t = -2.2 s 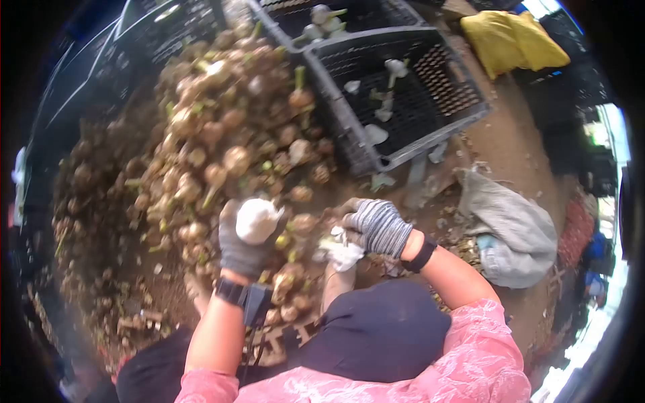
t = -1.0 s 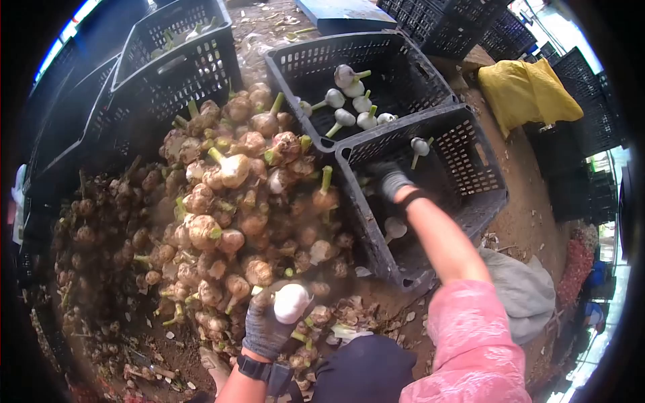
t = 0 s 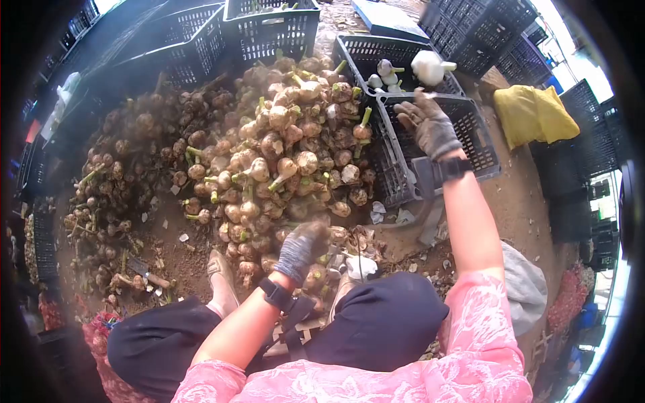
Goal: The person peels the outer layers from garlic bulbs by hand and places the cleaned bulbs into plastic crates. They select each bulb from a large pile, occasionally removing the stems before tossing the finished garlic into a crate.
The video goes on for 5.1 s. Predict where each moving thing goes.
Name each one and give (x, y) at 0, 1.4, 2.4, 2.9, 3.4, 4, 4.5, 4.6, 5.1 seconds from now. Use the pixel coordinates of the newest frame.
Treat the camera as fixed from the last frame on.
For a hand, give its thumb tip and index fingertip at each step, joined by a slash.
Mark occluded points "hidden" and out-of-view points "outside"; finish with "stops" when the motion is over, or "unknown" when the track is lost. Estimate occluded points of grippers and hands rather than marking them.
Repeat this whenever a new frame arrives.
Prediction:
garlic bulb with long thick green stem: hidden (333, 216) (334, 213) (335, 222) (329, 231) (334, 228) (328, 231) (324, 233) (312, 228)
left hand: (318, 224)/(323, 221) (343, 233)/(321, 203) (342, 218)/(343, 209) (323, 220)/(321, 210) (321, 234)/(330, 222) (340, 240)/(331, 216) (321, 224)/(324, 219) (315, 223)/(323, 218) (289, 215)/(310, 208)
right hand: (412, 101)/(407, 97) (344, 206)/(345, 202) (348, 215)/(345, 209) (356, 217)/(352, 208) (373, 232)/(378, 224) (351, 228)/(351, 221) (363, 225)/(353, 222) (375, 215)/(364, 212) (364, 245)/(359, 225)

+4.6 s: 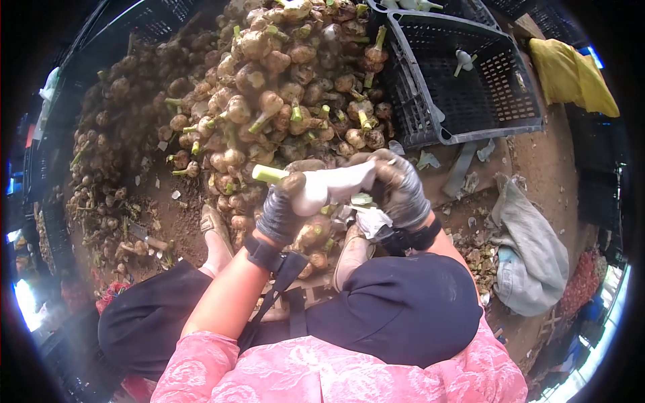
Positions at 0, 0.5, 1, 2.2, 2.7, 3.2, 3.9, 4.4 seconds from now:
garlic bulb with long thick green stem: (307, 191) (289, 186) (318, 177) (321, 169) (266, 206) (313, 173) (428, 75) outside
left hand: (298, 176)/(315, 166) (260, 168)/(292, 155) (316, 190)/(316, 165) (328, 177)/(327, 166) (248, 193)/(278, 170) (316, 176)/(321, 155) (300, 152)/(306, 171) (289, 145)/(294, 165)
right hand: (382, 166)/(368, 159) (371, 201)/(365, 173) (342, 197)/(339, 165) (341, 189)/(345, 181) (362, 171)/(361, 161) (349, 201)/(349, 144) (437, 57)/(427, 58) (250, 68)/(271, 35)

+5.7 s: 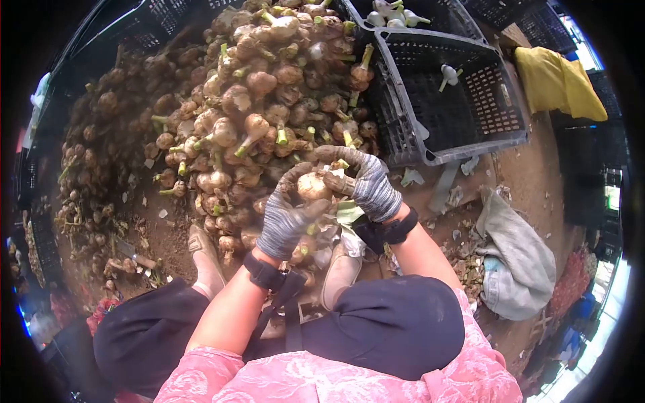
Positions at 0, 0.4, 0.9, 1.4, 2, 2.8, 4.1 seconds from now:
small garlic bulb with short stem: (312, 186) (328, 193) (312, 193) (313, 195) (318, 203) (324, 220) (443, 138)
left hand: (327, 202)/(311, 166) (322, 196)/(325, 173) (291, 173)/(317, 176) (296, 186)/(311, 176) (328, 218)/(322, 179) (334, 235)/(332, 194) (291, 191)/(296, 186)
right hand: (325, 179)/(319, 156) (345, 189)/(336, 157) (337, 192)/(326, 181) (353, 193)/(335, 190) (352, 212)/(354, 189) (347, 195)/(344, 186) (414, 173)/(401, 146)

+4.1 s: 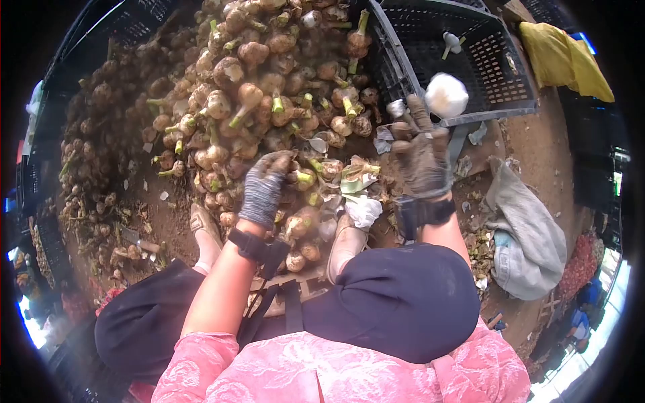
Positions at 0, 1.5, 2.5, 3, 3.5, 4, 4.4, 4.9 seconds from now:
small garlic bulb with short stem: (446, 96) (475, 70) stops
garlic bulb with slim green stem: hidden (311, 170) (322, 173) (315, 180) (321, 174) (340, 203) (336, 181) (317, 176)
left hand: (288, 158)/(294, 153) (322, 191)/(321, 165) (298, 154)/(324, 150) (320, 194)/(325, 178) (330, 192)/(317, 155) (343, 217)/(347, 168) (337, 200)/(328, 161) (294, 172)/(314, 153)
right hand: (417, 132)/(403, 106) (333, 172)/(327, 162) (362, 176)/(346, 160) (392, 151)/(374, 139) (348, 183)/(350, 162) (364, 158)/(362, 153) (360, 160)/(354, 156) (370, 177)/(373, 168)

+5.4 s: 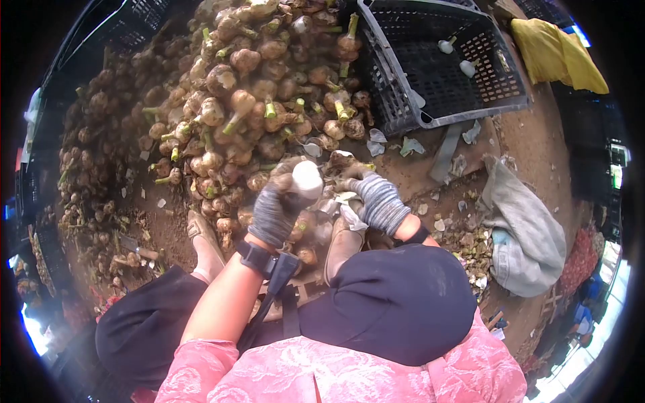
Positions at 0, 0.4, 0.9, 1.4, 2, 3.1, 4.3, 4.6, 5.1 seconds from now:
garlic bulb with slim green stem: (306, 180) (428, 91) (408, 75) stops
purple-tinged garlic bulb: hidden (296, 228) (296, 228) (289, 232) (304, 189) (302, 190) (322, 204) (322, 200) (320, 194)
clump of white garlic peels: (349, 207) (349, 207) (370, 216) (444, 211) stops
left hand: (291, 177)/(305, 160) (304, 181)/(306, 160) (293, 183)/(292, 158) (296, 183)/(297, 155) (327, 205)/(312, 165) (312, 185)/(311, 166) (331, 227)/(333, 178) (338, 219)/(327, 171) (325, 211)/(325, 170)
right hand: (347, 199)/(340, 175) (400, 145)/(398, 109) (375, 200)/(378, 186) (308, 228)/(300, 214) (318, 183)/(317, 172) (336, 187)/(332, 173) (398, 168)/(390, 154) (363, 201)/(360, 173) (372, 178)/(369, 168)

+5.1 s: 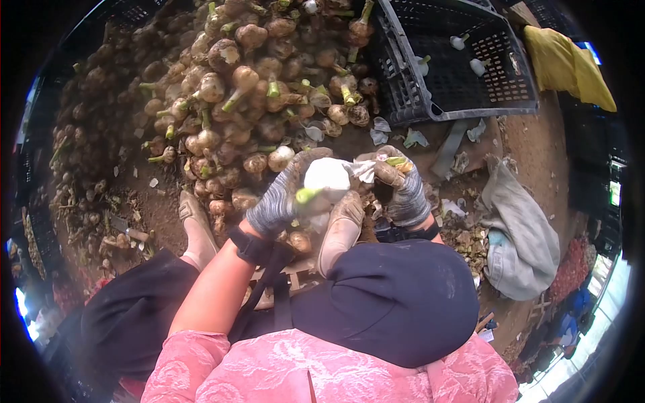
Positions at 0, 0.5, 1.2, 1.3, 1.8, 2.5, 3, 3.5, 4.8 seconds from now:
purple-tinged garlic bulb: (326, 179) (280, 160) (470, 79) (461, 75) (441, 92) stops
pale garlic bulb with green stem: (281, 158) (281, 158) (281, 158) (281, 158) (288, 165) (314, 170) (312, 179) (310, 172) (314, 184)
left hand: (328, 198)/(328, 154) (258, 147)/(293, 134) (301, 173)/(306, 177) (287, 173)/(291, 186) (296, 178)/(280, 150) (302, 159)/(317, 151) (287, 150)/(324, 166) (303, 160)/(315, 152) (304, 194)/(321, 158)
right hand: (379, 166)/(376, 156) (389, 198)/(387, 181) (404, 139)/(385, 119) (349, 166)/(342, 147) (306, 168)/(296, 146) (330, 167)/(326, 140) (329, 179)/(324, 158) (325, 174)/(324, 151) (368, 156)/(359, 148)

